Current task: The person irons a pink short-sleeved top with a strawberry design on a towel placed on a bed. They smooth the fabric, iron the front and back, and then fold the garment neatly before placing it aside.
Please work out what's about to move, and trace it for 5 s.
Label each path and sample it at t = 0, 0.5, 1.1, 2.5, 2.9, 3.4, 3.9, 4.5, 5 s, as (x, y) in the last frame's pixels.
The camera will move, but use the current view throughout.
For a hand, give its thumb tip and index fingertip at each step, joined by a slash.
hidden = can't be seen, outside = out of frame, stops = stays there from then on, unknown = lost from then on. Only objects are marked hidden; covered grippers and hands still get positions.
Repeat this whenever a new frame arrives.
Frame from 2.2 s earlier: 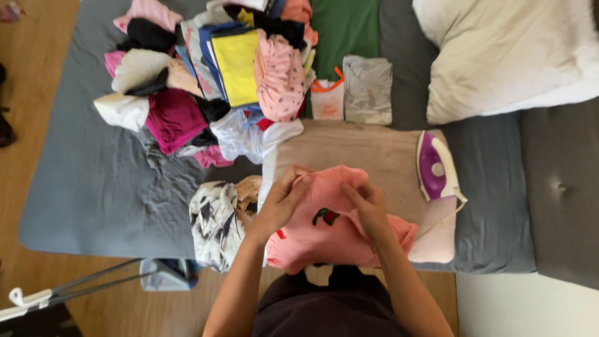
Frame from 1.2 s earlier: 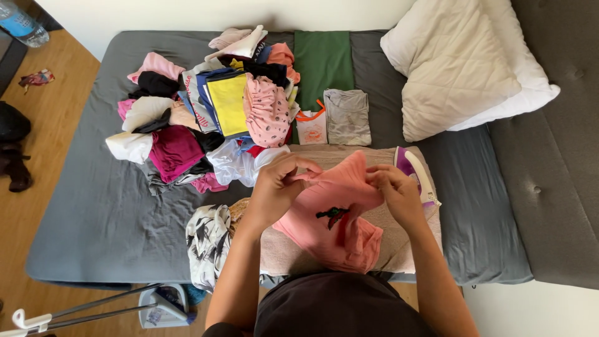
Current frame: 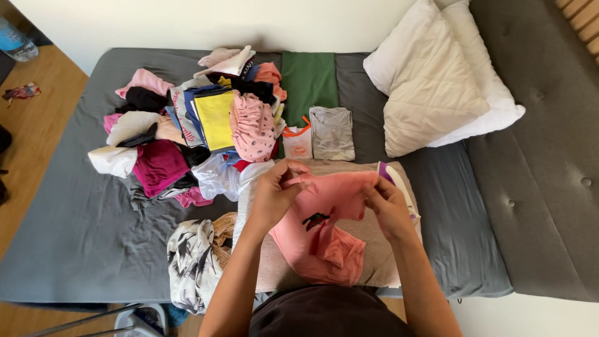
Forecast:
pink ribbed top with red embroidered patch: (323, 220) (320, 211) (302, 211) (296, 227) (296, 221) (288, 217) (291, 226) (300, 222) (322, 216)
purple and white iron: (398, 187) (398, 187) (398, 187) (315, 162) (354, 179) (307, 169) (301, 160) (358, 166) (396, 190)
left hand: (313, 184)/(309, 174) (281, 175)/(283, 173) (300, 160)/(298, 159) (292, 178)/(289, 176) (292, 177)/(288, 175) (284, 167)/(276, 164) (292, 195)/(276, 190) (267, 211)/(256, 210) (319, 201)/(320, 191)
right hand: (365, 186)/(361, 181) (375, 178)/(370, 180) (350, 174)/(351, 177) (305, 167)/(307, 158) (357, 183)/(364, 174) (308, 188)/(310, 176) (303, 184)/(307, 174) (368, 179)/(379, 174) (310, 216)/(312, 182)

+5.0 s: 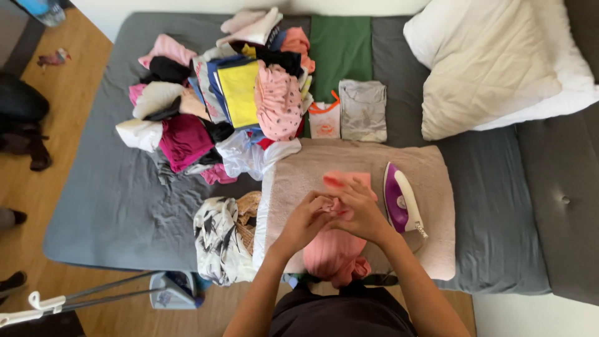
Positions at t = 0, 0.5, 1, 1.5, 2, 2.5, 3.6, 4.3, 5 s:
pink ribbed top with red embroidered patch: (335, 234) (356, 246) (352, 225) (343, 222) (352, 229) (347, 227) (396, 197) (330, 211) (292, 216)
purple and white iron: (402, 199) (402, 199) (402, 199) (402, 199) (402, 199) (402, 199) (402, 199) (382, 193) (372, 189)
left hand: (333, 217)/(334, 207) (307, 190)/(332, 205) (308, 189)/(317, 199) (312, 189)/(323, 189) (311, 201)/(308, 200) (344, 216)/(335, 183) (258, 190)/(263, 178) (221, 153)/(230, 150) (302, 191)/(296, 179)
right hand: (323, 231)/(326, 195) (372, 218)/(367, 209) (410, 224)/(405, 215) (373, 226)/(372, 208) (385, 202)/(384, 200) (369, 213)/(364, 204) (512, 164)/(514, 161) (416, 178)/(421, 176) (374, 198)/(379, 182)

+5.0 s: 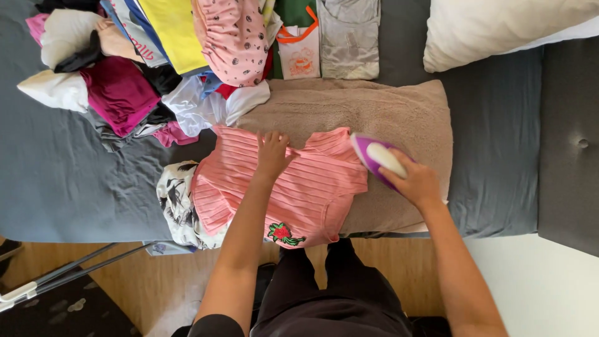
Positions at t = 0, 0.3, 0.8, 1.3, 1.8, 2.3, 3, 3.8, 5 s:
purple and white iron: (380, 161) (352, 181) (389, 184) (402, 159) (408, 168) (408, 168) (408, 168) (397, 162) (372, 166)
left hand: (295, 156)/(286, 143) (292, 156)/(287, 148) (276, 154)/(270, 149) (339, 140)/(338, 130) (335, 122)/(327, 121) (339, 134)/(341, 130) (336, 127)/(327, 120) (316, 143)/(303, 144) (294, 158)/(286, 154)
right hand: (382, 172)/(389, 150) (345, 196)/(342, 178) (383, 196)/(386, 175) (397, 157)/(415, 148) (351, 164)/(356, 169) (358, 165)/(360, 163) (363, 165)/(369, 160) (392, 161)/(407, 146) (359, 177)/(361, 156)

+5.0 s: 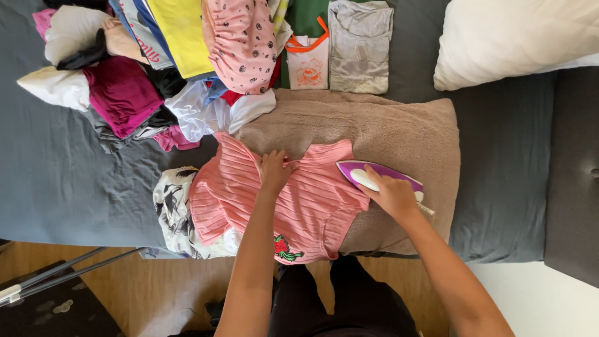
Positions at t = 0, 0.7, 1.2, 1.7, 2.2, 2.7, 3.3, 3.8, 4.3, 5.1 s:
pink ribbed top with red embroidered patch: (285, 198) (288, 195) (296, 197) (298, 202) (341, 223) (447, 197) (432, 231) (386, 233) (393, 175) (339, 168)
purple and white iron: (376, 180) (382, 167) (446, 193) (456, 197) (451, 243) stops
left hand: (296, 166)/(288, 162) (301, 164)/(292, 160) (359, 191)/(369, 163) (377, 192)/(388, 188) (504, 304)/(517, 320) outside outside (444, 311)/(436, 288) (350, 199)/(336, 187) (275, 230)/(279, 231)
right hand: (361, 188)/(365, 167) (368, 162)/(385, 149) (452, 178)/(468, 185) (445, 204)/(484, 198) (382, 248)/(408, 210) (481, 239)/(462, 226) (478, 267)/(490, 282) (458, 295)/(474, 282) (523, 215)/(517, 206) (405, 235)/(402, 233)

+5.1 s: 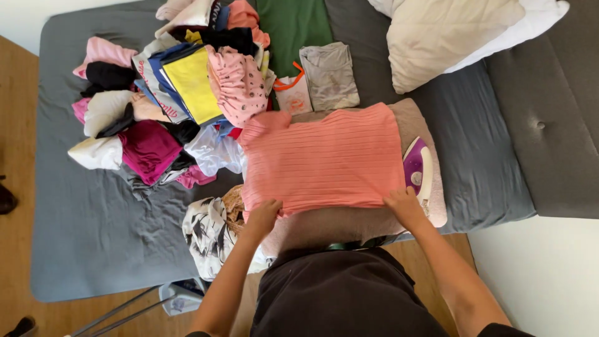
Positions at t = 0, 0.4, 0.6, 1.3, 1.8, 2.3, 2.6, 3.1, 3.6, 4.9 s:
pink ribbed top with red embroidered patch: (323, 161) (325, 172) (324, 180) (321, 186) (316, 183) (317, 186) (310, 177) stops
purple and white iron: (418, 169) (418, 169) (418, 169) (407, 182) (296, 198) (335, 201) (328, 182) (336, 163) (359, 143) (293, 188)
left hand: (275, 215)/(279, 214) (271, 232)/(275, 224) (268, 239)/(272, 231) (248, 216)/(231, 220) (233, 215)/(229, 219) (224, 220)/(222, 222) (266, 191)/(253, 184) (311, 173)/(305, 155) (310, 173)/(303, 157) (243, 217)/(229, 214)
right hand: (388, 199)/(385, 199) (387, 215)/(386, 218) (388, 221)/(387, 222) (412, 183)/(425, 176) (304, 215)/(300, 197) (345, 210)/(349, 192) (333, 187)/(343, 175) (343, 176)/(352, 160) (364, 153)/(377, 140) (308, 205)/(295, 188)

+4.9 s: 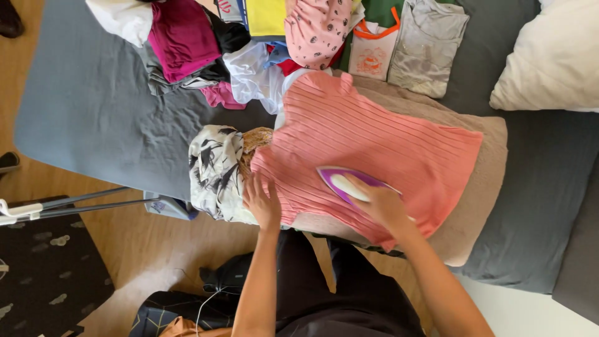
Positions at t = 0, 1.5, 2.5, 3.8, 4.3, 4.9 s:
pink ribbed top with red embroidered patch: (365, 159) (365, 159) (365, 159) (365, 159) (354, 169) (361, 188)
purple and white iron: (356, 187) (320, 153) (372, 156) (468, 199) (488, 217) (471, 213)
left hand: (273, 178)/(258, 167) (290, 148)/(287, 130) (338, 152)/(339, 133) (372, 225)/(387, 192) (354, 232)/(364, 221) (383, 206)/(386, 196)
right hand: (353, 201)/(348, 176) (309, 156)/(319, 140) (372, 147)/(388, 147) (472, 197)/(489, 197) (506, 210)/(512, 211) (465, 208)/(504, 201)

